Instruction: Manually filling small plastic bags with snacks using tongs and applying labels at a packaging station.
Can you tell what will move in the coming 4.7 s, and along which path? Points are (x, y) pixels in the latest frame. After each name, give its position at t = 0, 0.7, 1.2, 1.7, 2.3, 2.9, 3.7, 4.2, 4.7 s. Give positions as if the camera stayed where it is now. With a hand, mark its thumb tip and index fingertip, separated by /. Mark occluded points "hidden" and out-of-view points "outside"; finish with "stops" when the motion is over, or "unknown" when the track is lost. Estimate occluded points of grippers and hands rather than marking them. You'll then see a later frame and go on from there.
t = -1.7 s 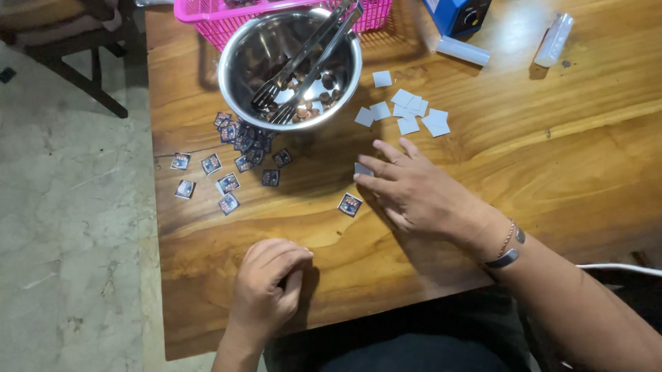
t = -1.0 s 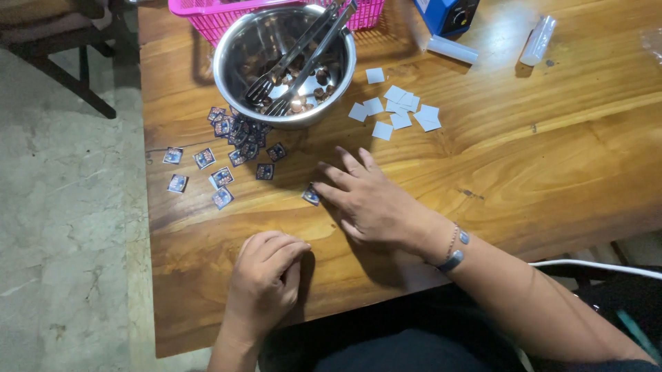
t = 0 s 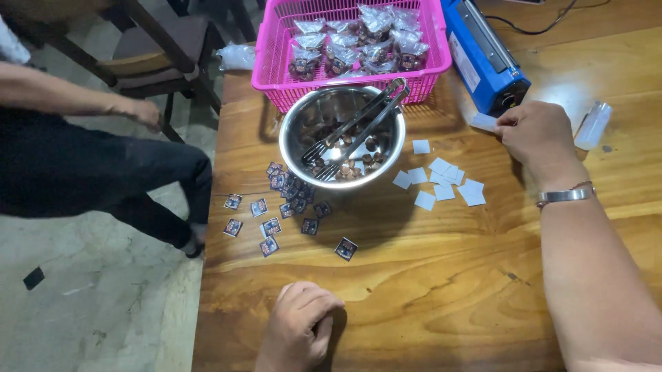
small clear plastic bag: (486, 122) (504, 93) (387, 153) (346, 199) (351, 217) (348, 202) (341, 188) (338, 159) (341, 181)
left hand: (326, 312)/(337, 310) (330, 311)/(339, 310) (386, 227)/(342, 136) (354, 189)/(356, 167) (334, 246)/(362, 197) (354, 202)/(345, 163) (355, 187)/(345, 190) (365, 174)/(366, 172) (341, 172)/(335, 196)
right hand: (502, 130)/(498, 126) (518, 84)/(517, 88) (420, 131)/(416, 124) (403, 192)/(426, 193) (379, 205)/(391, 202) (372, 189)/(375, 184) (371, 177)/(372, 183) (373, 179)/(369, 175) (375, 205)/(399, 212)

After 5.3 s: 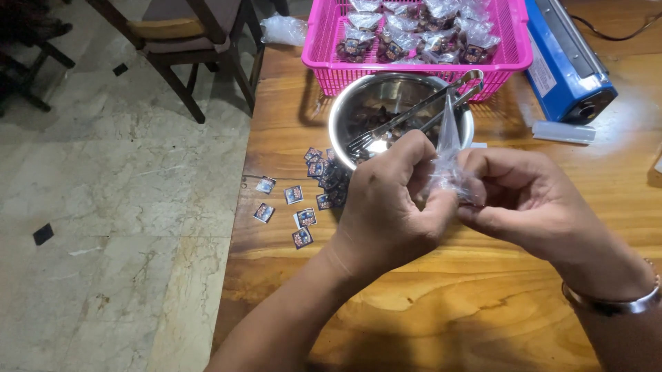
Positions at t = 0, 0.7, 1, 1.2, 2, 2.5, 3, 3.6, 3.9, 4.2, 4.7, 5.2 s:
small clear plastic bag: (448, 165) (443, 171) (450, 174) (454, 181) (421, 229) (433, 306) (414, 319) (407, 335) (418, 335) (411, 259) (411, 198) (449, 175)
left hand: (435, 191)/(421, 185) (426, 196)/(423, 172) (425, 199)/(423, 174) (416, 201)/(432, 181) (420, 217)/(430, 199) (416, 255)/(427, 268) (421, 263)/(423, 272) (446, 293)/(442, 299) (445, 296)/(447, 300) (422, 240)/(455, 204) (392, 200)/(409, 172) (418, 206)/(457, 120)
right hand: (459, 209)/(486, 207) (452, 187)/(481, 201) (475, 183)/(476, 155) (478, 193)/(474, 156) (449, 228)/(444, 223) (483, 280)/(477, 284) (495, 329)/(464, 322) outside/(404, 344) outside/(412, 354) (481, 324)/(401, 298) (469, 268)/(419, 211) (464, 245)/(454, 151)

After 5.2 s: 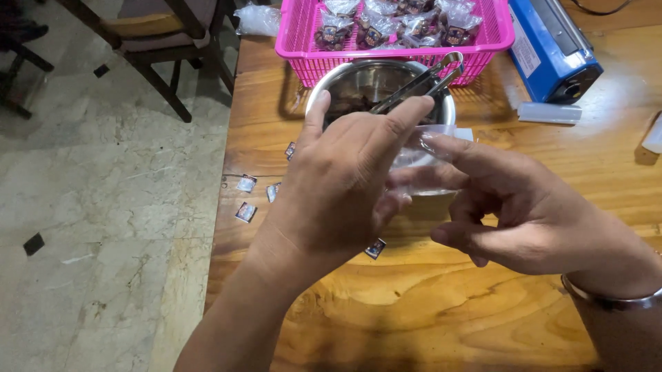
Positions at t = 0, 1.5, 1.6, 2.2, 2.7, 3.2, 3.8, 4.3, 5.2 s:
small clear plastic bag: (422, 163) (307, 94) (306, 90) (306, 90) (310, 92) (320, 103) (320, 107) (310, 94) (317, 96)
metal tongs: (414, 90) (396, 101) (391, 97) (420, 38) (392, 66) (472, 9) (465, 12) (437, 32) (427, 39)
left hand: (395, 197)/(424, 105) (331, 119)/(312, 73) (329, 118)/(311, 73) (329, 114)/(314, 73) (333, 116)/(318, 75) (339, 124)/(327, 86) (350, 124)/(333, 84) (332, 112)/(317, 84) (335, 116)/(324, 88)
right hand: (441, 235)/(424, 137) (433, 92)/(439, 43) (423, 97)/(431, 42) (420, 59)/outside (393, 81)/(411, 36) (478, 11)/outside (511, 2)/outside (438, 40)/outside (431, 43)/(465, 6)

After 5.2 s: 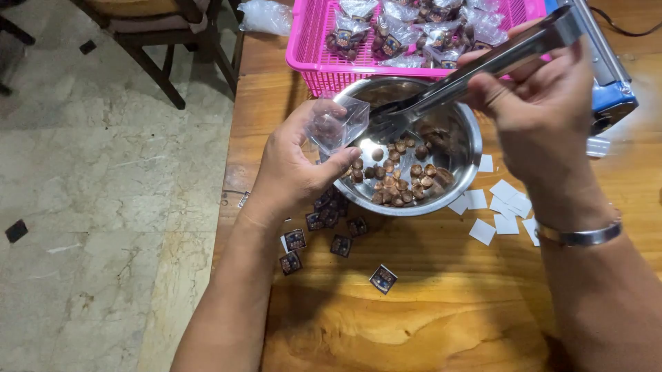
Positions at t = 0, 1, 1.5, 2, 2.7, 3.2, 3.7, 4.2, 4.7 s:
metal tongs: (468, 76) (521, 39) (445, 90) (476, 78) (497, 68) (486, 69) (436, 115) (466, 98) (492, 63)
left hand: (355, 151)/(344, 119) (361, 153)/(351, 113) (357, 153)/(347, 116) (357, 153)/(348, 117) (371, 155)/(352, 117) (359, 151)/(348, 117) (363, 153)/(349, 117) (363, 154)/(349, 119) (371, 160)/(360, 120)
right hand: (470, 79)/(516, 44) (622, 27)/outside (442, 99)/(476, 55) (479, 71)/(528, 47) (589, 50)/(584, 3) (480, 72)/(538, 21) (438, 117)/(453, 69) (480, 83)/(517, 31) (599, 28)/(601, 43)

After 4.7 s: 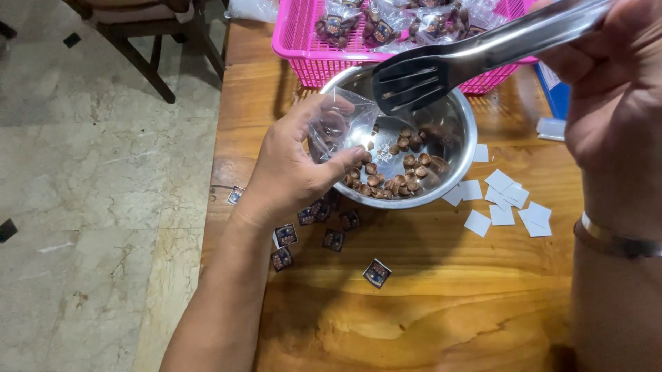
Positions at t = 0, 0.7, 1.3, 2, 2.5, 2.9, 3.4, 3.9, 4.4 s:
small clear plastic bag: (340, 125) (334, 120) (337, 120) (341, 124) (340, 135) (342, 118) (331, 115) (334, 116) (343, 119)
metal tongs: (491, 50) (486, 64) (452, 99) (484, 63) (478, 53) (494, 34) (437, 91) (437, 100) (501, 43)
left hand: (365, 153)/(353, 111) (356, 147)/(341, 108) (360, 147)/(346, 111) (361, 151)/(350, 111) (374, 151)/(354, 135) (366, 147)/(354, 110) (352, 143)/(340, 108) (356, 144)/(346, 110) (363, 149)/(355, 114)
right hand: (604, 10)/(607, 25) (506, 42)/(504, 17) (448, 109)/(469, 53) (582, 15)/(586, 11) (573, 12)/(557, 6) (636, 4)/outside (442, 81)/(477, 37) (438, 89)/(471, 43) outside

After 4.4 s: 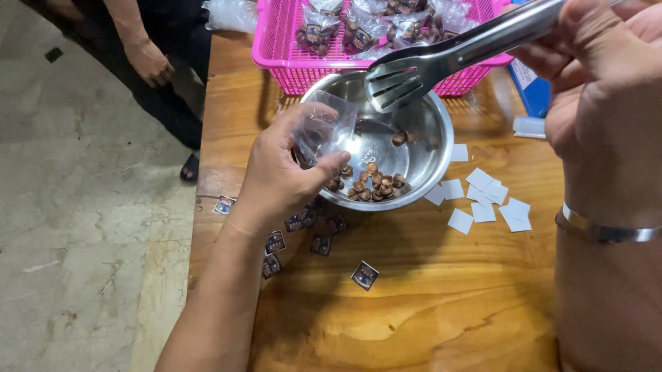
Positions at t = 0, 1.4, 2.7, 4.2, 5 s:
small clear plastic bag: (324, 127) (326, 142) (371, 368) outside (370, 367)
metal tongs: (471, 50) (410, 146) (429, 195) stops
left hand: (345, 155)/(336, 122) (368, 169)/(350, 135) (383, 345)/(365, 310) (393, 351)/(377, 318) (390, 343)/(374, 308)
right hand: outside/(578, 2) (428, 149)/(457, 121) outside outside outside

